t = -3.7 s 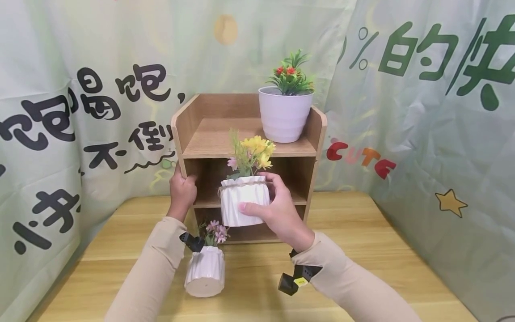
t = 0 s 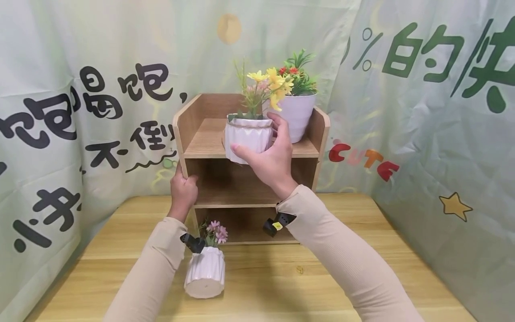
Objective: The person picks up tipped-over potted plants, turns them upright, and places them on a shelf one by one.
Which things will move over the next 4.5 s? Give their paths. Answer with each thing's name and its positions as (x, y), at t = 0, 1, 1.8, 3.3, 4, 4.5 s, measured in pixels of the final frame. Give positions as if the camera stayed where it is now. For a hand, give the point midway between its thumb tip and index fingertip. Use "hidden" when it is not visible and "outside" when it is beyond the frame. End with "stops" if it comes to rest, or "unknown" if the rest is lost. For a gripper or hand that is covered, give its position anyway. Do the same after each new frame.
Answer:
white ribbed pot with yellow flowers: (249, 140) (248, 134) (243, 130) (244, 125) stops
right hand: (256, 128) (253, 124) (248, 124) (229, 135) (234, 139) (265, 135)

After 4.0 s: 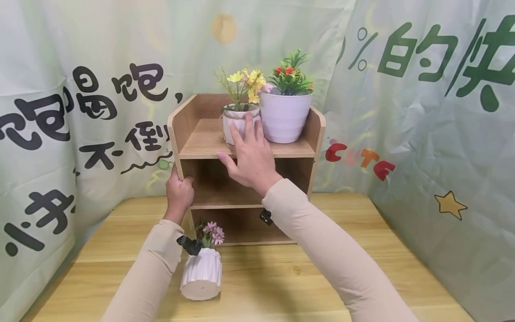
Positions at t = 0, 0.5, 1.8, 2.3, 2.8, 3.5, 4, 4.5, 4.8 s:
left hand: (190, 168) (189, 167) (191, 169) (189, 179) (189, 219) (209, 249) (209, 255) (210, 262) (211, 263)
right hand: (230, 139) (261, 135) (317, 150) (319, 153) (319, 158) stops

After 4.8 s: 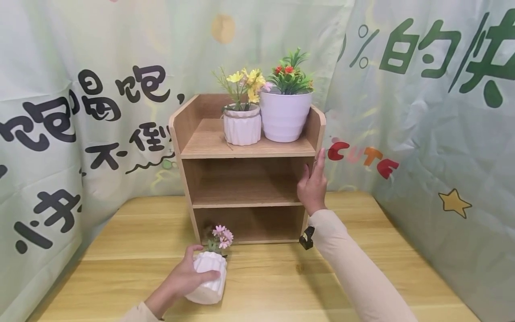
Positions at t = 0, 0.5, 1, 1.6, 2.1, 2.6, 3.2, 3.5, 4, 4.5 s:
white ribbed pot with pink flowers: (206, 277) (210, 276) (209, 271) (203, 257) (199, 241) (197, 227) (195, 207) (196, 196) (197, 180) (194, 169)
left hand: (213, 261) (218, 265) (217, 264) (207, 253) (200, 237) (195, 222) (194, 203) (196, 193) (198, 176) (200, 166)

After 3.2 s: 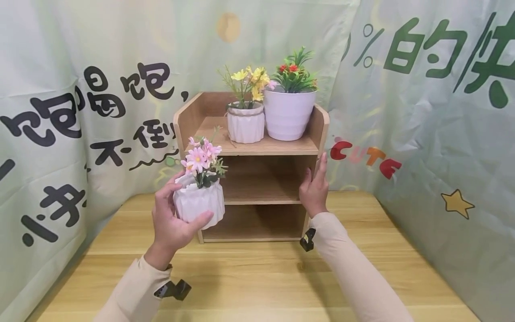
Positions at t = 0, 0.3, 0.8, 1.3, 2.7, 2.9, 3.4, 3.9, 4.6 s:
white ribbed pot with pink flowers: (199, 204) (200, 193) (201, 177) (199, 166) (202, 134) (203, 132) (205, 129) (206, 128) (208, 125)
left hand: (198, 199) (200, 190) (202, 173) (204, 163) (213, 133) (215, 130) (218, 126) (220, 124) (223, 120)

